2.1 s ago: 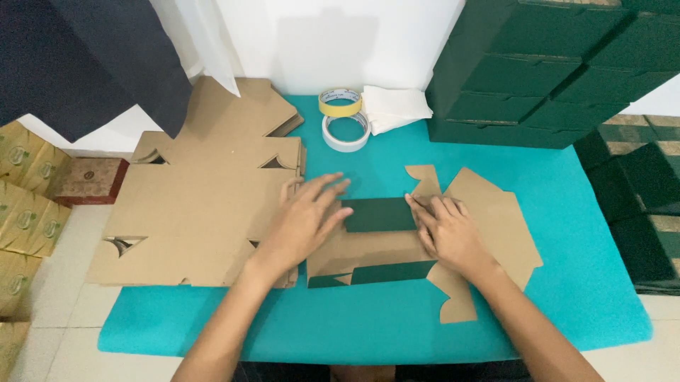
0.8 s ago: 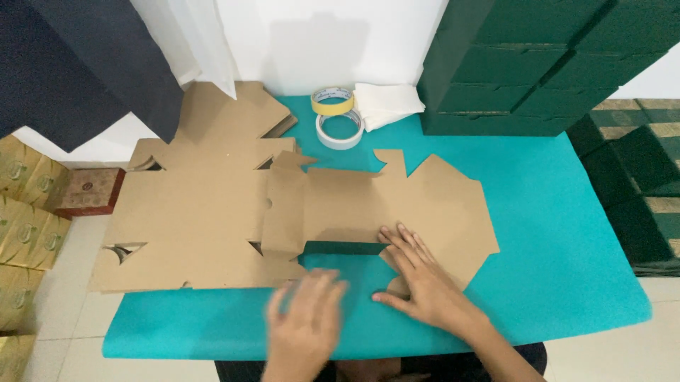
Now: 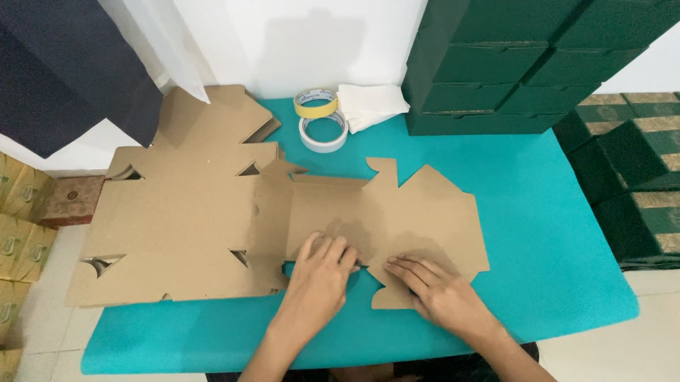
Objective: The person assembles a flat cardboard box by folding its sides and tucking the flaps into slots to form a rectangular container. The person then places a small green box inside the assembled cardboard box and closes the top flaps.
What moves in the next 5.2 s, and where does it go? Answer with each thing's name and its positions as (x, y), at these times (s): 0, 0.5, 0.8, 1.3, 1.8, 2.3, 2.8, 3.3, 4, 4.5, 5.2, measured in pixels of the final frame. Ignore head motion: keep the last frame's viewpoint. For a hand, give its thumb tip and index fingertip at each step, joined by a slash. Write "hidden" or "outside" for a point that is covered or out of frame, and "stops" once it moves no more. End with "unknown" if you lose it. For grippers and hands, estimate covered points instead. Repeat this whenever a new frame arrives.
green and brown foldable cardboard box: (340, 215) (340, 218) (339, 214) (340, 210) (353, 213) (386, 218) (385, 213) (384, 214) (384, 213) (381, 213) (382, 207)
left hand: (351, 263)/(351, 257) (401, 311)/(386, 269) (400, 303)/(380, 264) (382, 283)/(386, 262) (385, 269)/(403, 248) (404, 307)/(417, 288) (424, 311)/(399, 253) (422, 308)/(414, 258) (428, 308)/(414, 256) (426, 310)/(414, 257) (419, 311)/(400, 268)
right hand: (405, 291)/(387, 265) (393, 259)/(404, 236) (383, 263)/(391, 217) (423, 236)/(425, 193) (419, 227)/(419, 187) (396, 262)/(434, 233) (428, 283)/(438, 232) (451, 240)/(457, 257) (441, 278)/(446, 232) (467, 244)/(449, 229) (396, 273)/(406, 229)

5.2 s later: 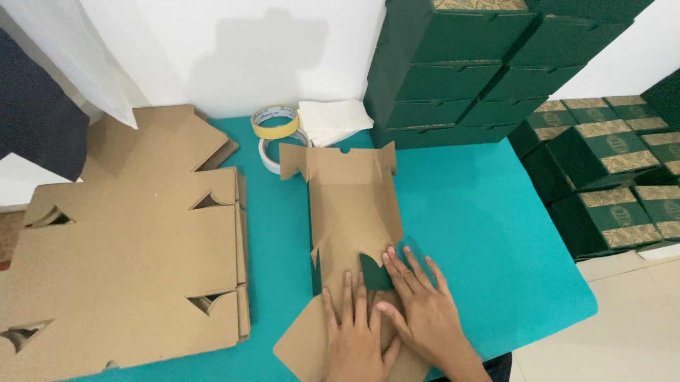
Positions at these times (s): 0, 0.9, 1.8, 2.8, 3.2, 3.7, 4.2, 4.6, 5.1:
green and brown foldable cardboard box: (357, 231) (358, 250) (354, 248) (350, 231) (353, 234) (353, 235) (333, 211) (338, 227) (336, 234)
left hand: (404, 337)/(380, 293) outside/(322, 302) outside/(331, 279) (310, 276)/(291, 246) (344, 336)/(345, 287) (346, 326)/(343, 284) (309, 282)/(315, 249) (345, 358)/(335, 334) (343, 381)/(338, 380)
right hand: (378, 302)/(384, 255) (413, 316)/(388, 294) (435, 375)/(390, 281) (405, 262)/(423, 233) (345, 328)/(335, 292) (396, 326)/(394, 282) (337, 232)/(351, 180) (395, 322)/(385, 307) (390, 372)/(382, 362)

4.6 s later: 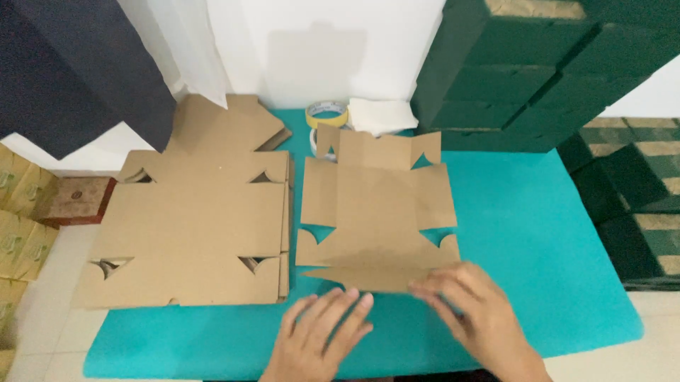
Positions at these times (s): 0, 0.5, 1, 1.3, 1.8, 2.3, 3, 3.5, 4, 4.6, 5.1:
green and brown foldable cardboard box: (377, 207) (373, 219) stops
left hand: (372, 326)/(366, 299) (366, 351)/(361, 351) (374, 374)/(378, 346) (364, 366)/(376, 340) (366, 359)/(372, 340) (430, 349)/(432, 334) (426, 349)/(426, 339) unknown
right hand: (422, 299)/(414, 285) (411, 354)/(404, 344) (401, 333)/(415, 295) (391, 336)/(433, 294) (431, 336)/(468, 299) (437, 305)/(448, 267) (485, 303)/(472, 271) (407, 327)/(408, 291) (390, 299)/(395, 248) (435, 371)/(428, 331) (385, 376)/(403, 316)

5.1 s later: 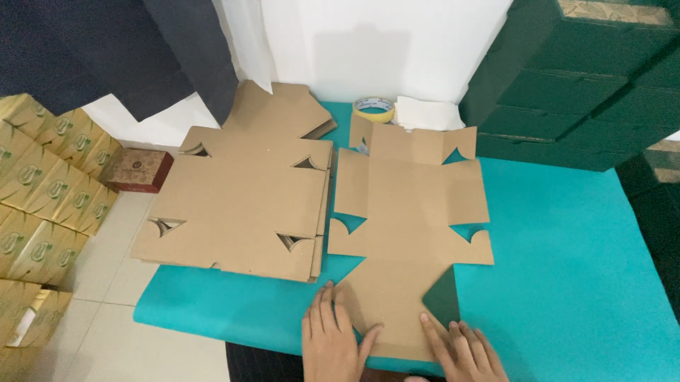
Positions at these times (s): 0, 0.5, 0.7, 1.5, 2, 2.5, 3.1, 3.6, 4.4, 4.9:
green and brown foldable cardboard box: (408, 218) (406, 216) (406, 216) (416, 218) (422, 218) (421, 218) (420, 221) (441, 248) (443, 256) (439, 248)
left hand: (384, 323)/(338, 288) (379, 307)/(377, 284) (397, 321)/(389, 286) (405, 339)/(379, 273) (398, 331)/(386, 262) outside/(375, 323) (367, 331)/(359, 331) (308, 263)/(319, 255) (477, 330)/(476, 320) (462, 291)/(453, 285)
right hand: (402, 372)/(426, 316) (428, 336)/(424, 317) (431, 338)/(424, 318) (430, 358)/(423, 319) (407, 380)/(422, 319) (404, 378)/(421, 320) (482, 197)/(492, 189) (505, 301)/(505, 297) (578, 339)/(599, 316) (569, 314)/(565, 309)

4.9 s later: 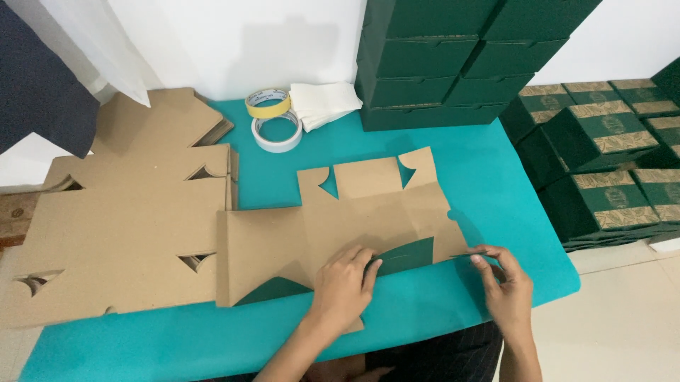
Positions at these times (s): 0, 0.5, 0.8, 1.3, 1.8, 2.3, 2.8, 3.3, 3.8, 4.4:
green and brown foldable cardboard box: (356, 225) (363, 227) (365, 228) (367, 232) (369, 232) (372, 232) (365, 236) (368, 232) (367, 227) (361, 230)
left hand: (380, 262)/(373, 258) (397, 275)/(401, 270) (392, 274)/(396, 278) (393, 278)/(402, 272) (393, 280)/(404, 277) (395, 281)/(407, 279) (304, 329)/(322, 306) (345, 292)/(347, 285) (346, 284)/(343, 280) (341, 286)/(341, 279)
right hand: (475, 258)/(472, 254) (444, 264)/(446, 256) (453, 263)/(454, 259) (446, 270)/(441, 266) (443, 278)/(434, 274) (429, 283)/(428, 281) (425, 280)/(414, 264) (410, 276)/(411, 269) (387, 288)/(386, 277) (376, 284)/(378, 287)

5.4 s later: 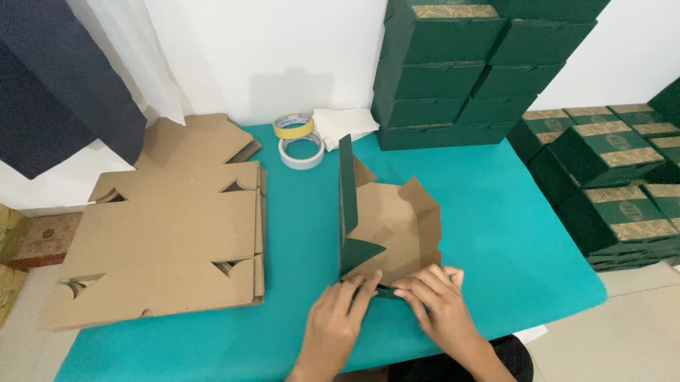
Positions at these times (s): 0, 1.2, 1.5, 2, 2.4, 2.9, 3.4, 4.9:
green and brown foldable cardboard box: (388, 231) (403, 239) (376, 246) (360, 260) (394, 249) (371, 242) (378, 229) (377, 222)
left hand: (372, 298)/(379, 272) (364, 293)/(373, 281) (309, 262)/(329, 247) (307, 290)/(332, 282) (333, 291)/(349, 285) (403, 360)/(391, 301) (368, 282)/(357, 293) (354, 283)/(355, 287)
right hand: (398, 292)/(393, 287) (408, 309)/(405, 281) (441, 295)/(438, 286) (444, 299)/(444, 290) (430, 330)/(431, 317) (443, 299)/(422, 282) (417, 286)/(414, 277) (409, 288)/(403, 274)

